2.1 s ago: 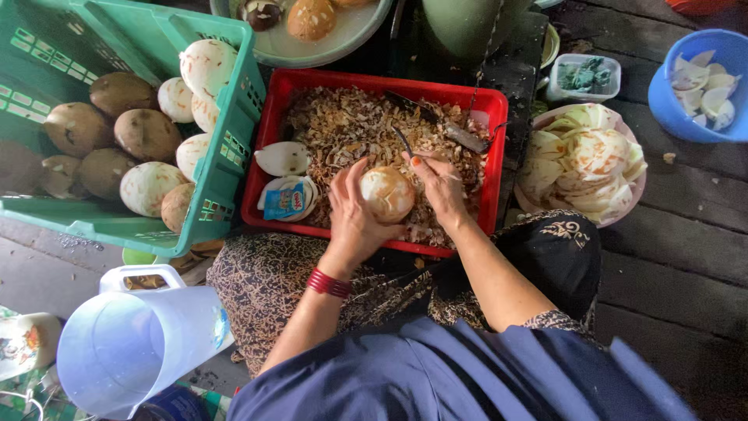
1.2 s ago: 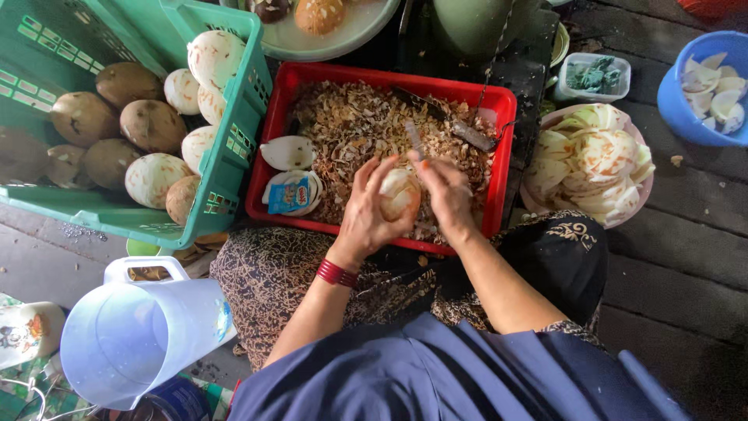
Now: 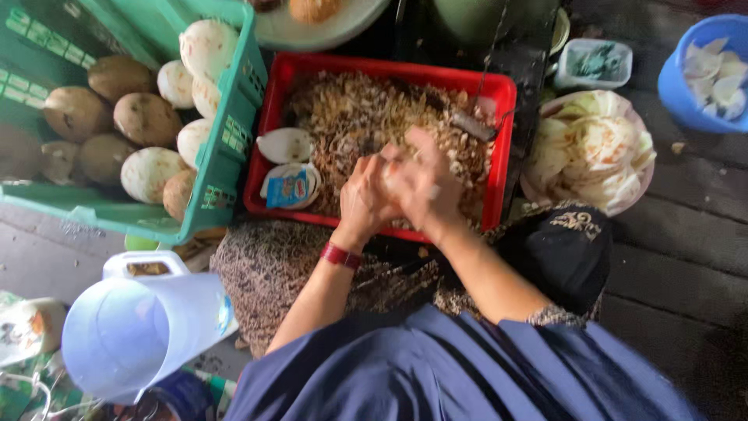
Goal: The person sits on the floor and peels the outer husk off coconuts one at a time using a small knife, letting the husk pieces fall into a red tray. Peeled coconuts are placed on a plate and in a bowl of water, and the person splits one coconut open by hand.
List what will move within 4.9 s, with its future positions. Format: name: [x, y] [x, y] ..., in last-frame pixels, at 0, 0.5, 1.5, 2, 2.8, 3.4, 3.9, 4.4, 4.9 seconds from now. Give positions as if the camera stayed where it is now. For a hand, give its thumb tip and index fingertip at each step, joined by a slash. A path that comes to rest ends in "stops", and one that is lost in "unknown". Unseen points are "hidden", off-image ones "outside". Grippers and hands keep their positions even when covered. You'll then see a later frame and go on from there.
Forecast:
small dark peeling knife: [404, 163] [416, 147] [404, 146] [422, 144] [426, 135] [414, 143] [419, 141] [415, 144] [410, 147]
left hand: [413, 200]/[395, 153] [410, 197]/[381, 152] [418, 200]/[381, 159] [421, 213]/[377, 169] [400, 204]/[387, 153] [403, 210]/[379, 157] [431, 209]/[378, 160] [415, 211]/[397, 149] [409, 211]/[377, 147]
right hand: [398, 166]/[406, 149] [416, 153]/[407, 149] [407, 151]/[406, 149] [426, 147]/[417, 150] [430, 141]/[421, 143] [417, 145]/[411, 146] [425, 147]/[418, 148] [420, 143]/[414, 146] [416, 151]/[402, 149]

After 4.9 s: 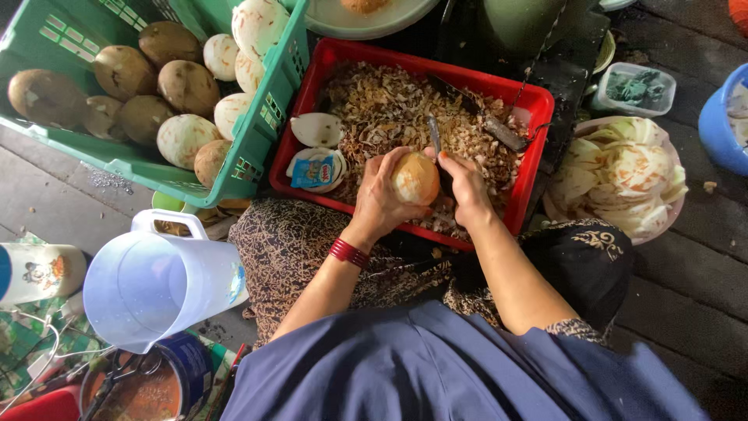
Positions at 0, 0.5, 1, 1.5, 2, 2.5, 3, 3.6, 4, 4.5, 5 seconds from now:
small dark peeling knife: [438, 150] [427, 150] [425, 150] [440, 152] [420, 169] [397, 190] [422, 148] [442, 153] [425, 161] [400, 175] [443, 158]
left hand: [430, 212]/[407, 144] [429, 202]/[410, 155] [426, 208]/[410, 158] [435, 206]/[401, 148] [431, 197]/[406, 150] [425, 195]/[409, 149] [427, 207]/[410, 157] [428, 213]/[415, 157] [428, 209]/[401, 157] [428, 189]/[409, 153] [439, 207]/[408, 151]
right hand: [444, 154]/[430, 150] [421, 157]/[411, 160] [426, 159]/[415, 160] [437, 169]/[431, 166] [415, 173]/[417, 171] [400, 182]/[404, 168] [416, 159]/[414, 154] [441, 161]/[426, 165] [428, 163]/[420, 170] [410, 174]/[409, 161] [450, 166]/[433, 166]

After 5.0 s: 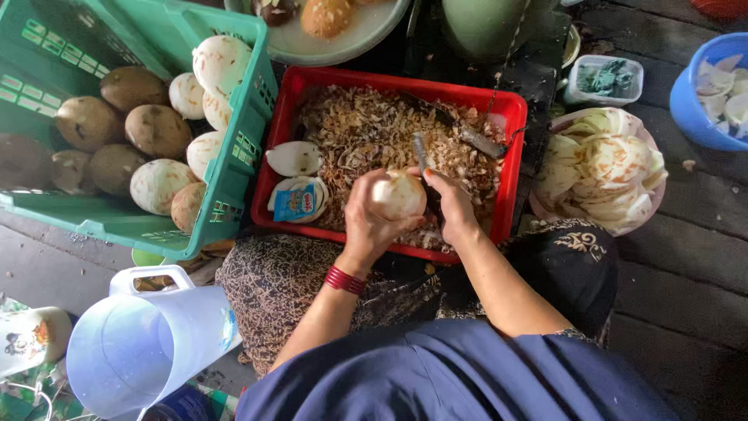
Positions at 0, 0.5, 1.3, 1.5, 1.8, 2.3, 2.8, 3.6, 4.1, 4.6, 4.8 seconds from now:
small dark peeling knife: [424, 168] [409, 163] [412, 169] [412, 167] [411, 163] [388, 190] [390, 185] [393, 177] [423, 166] stops
left hand: [425, 221]/[387, 170] [423, 219]/[399, 169] [416, 218]/[409, 179] [423, 208]/[397, 168] [422, 221]/[397, 173] [419, 218]/[396, 171] [422, 209]/[388, 163] [422, 220]/[396, 168] [423, 225]/[373, 167] [429, 216]/[400, 167] [419, 203]/[401, 168]
right hand: [432, 176]/[416, 177] [405, 174]/[396, 174] [421, 166]/[406, 171] [415, 188]/[413, 182] [405, 171]/[394, 170] [397, 191]/[398, 176] [413, 187]/[409, 182] [407, 178]/[407, 175] [430, 174]/[418, 172] [414, 171]/[408, 170] [409, 176]/[407, 169]

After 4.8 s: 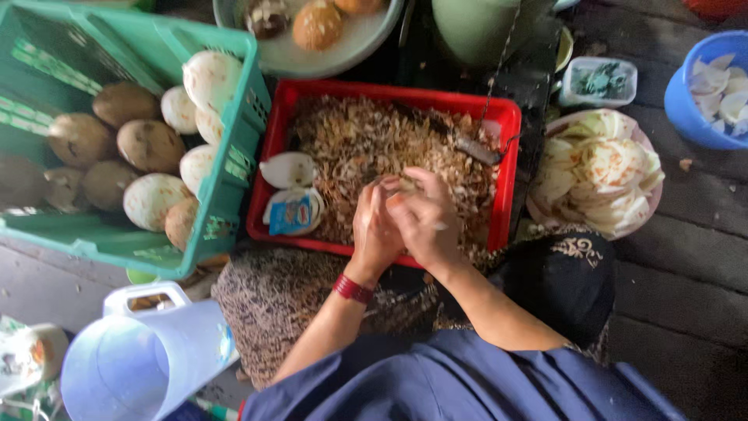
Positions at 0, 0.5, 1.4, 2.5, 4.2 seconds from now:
pared coconut: [399, 199] [396, 206] [382, 191] [350, 174] [351, 172]
small dark peeling knife: [422, 173] [425, 172] [440, 207] stops
large knife with grey handle: [450, 133] [450, 133] [446, 127] [375, 215] hidden
left hand: [415, 211]/[396, 177] [420, 232]/[378, 180] [400, 205]/[366, 161] [309, 177]/[347, 156] [314, 176]/[351, 154]
right hand: [405, 184]/[402, 177] [431, 176]/[417, 177] [466, 136]/[462, 128] [391, 215]/[384, 226] outside

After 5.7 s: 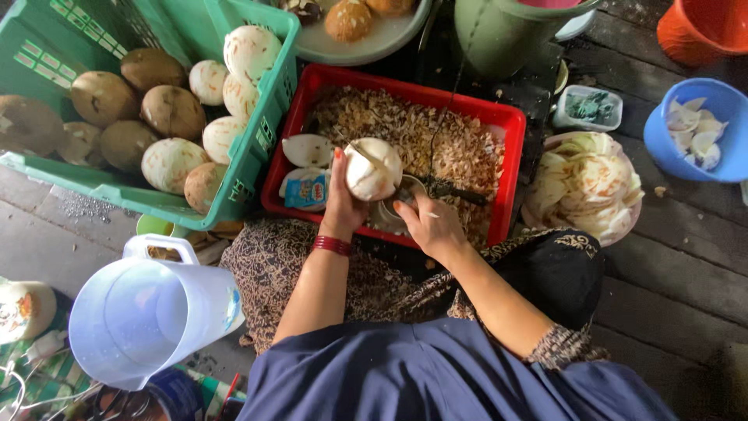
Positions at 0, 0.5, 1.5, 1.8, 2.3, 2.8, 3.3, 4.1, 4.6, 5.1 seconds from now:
pared coconut: [372, 170] [371, 166] [432, 207] [394, 188] [406, 187] [400, 182] [388, 116] [357, 54] [358, 66] [364, 64]
large knife with grey handle: [395, 189] [430, 128] [424, 153] stops
left hand: [334, 152]/[365, 145] [336, 154]/[362, 143] [367, 195]/[407, 172] [358, 186]/[372, 144] [402, 200]/[385, 155] [383, 191]/[386, 157] [351, 123]/[348, 107] [329, 47]/[322, 50] [350, 74]/[354, 80] [346, 76]/[345, 77]
right hand: [399, 203]/[409, 194] [436, 173]/[445, 156] [500, 186]/[470, 156] [418, 199]/[429, 164] [418, 177]/[420, 149] [416, 185]/[400, 152] [420, 102]/[422, 76] [377, 25]/[383, 1] [379, 45]/[386, 21] [378, 33]/[386, 8]

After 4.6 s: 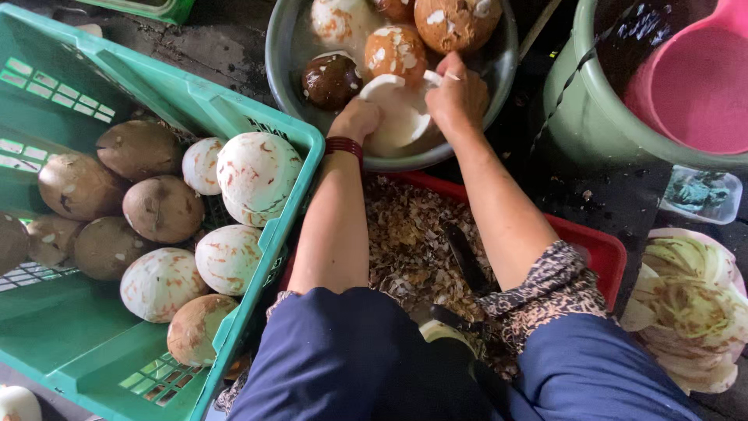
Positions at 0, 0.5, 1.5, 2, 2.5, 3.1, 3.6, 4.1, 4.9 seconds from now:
pared coconut: [399, 110] [406, 110] [455, 140] [571, 250] [736, 368] [722, 370] [608, 230] [556, 214] [567, 229]
small dark peeling knife: [525, 355] [525, 355] [525, 355] [525, 355] [525, 355] [525, 355] [525, 355] [525, 355] [509, 324]
left hand: [388, 114]/[391, 119] [383, 118]/[381, 116] [437, 139]/[431, 101] [559, 291]/[540, 232] [464, 278]/[454, 239] [414, 262]/[405, 233] [401, 257]/[388, 228] [408, 259]/[395, 229] [438, 278]/[430, 253]
right hand: [428, 94]/[440, 60] [428, 81]/[442, 47] [471, 146]/[506, 115] [579, 277]/[621, 235] outside/[739, 343] [743, 378]/[723, 342] [621, 244]/[610, 218] [554, 219]/[588, 189] [515, 289]/[513, 276]

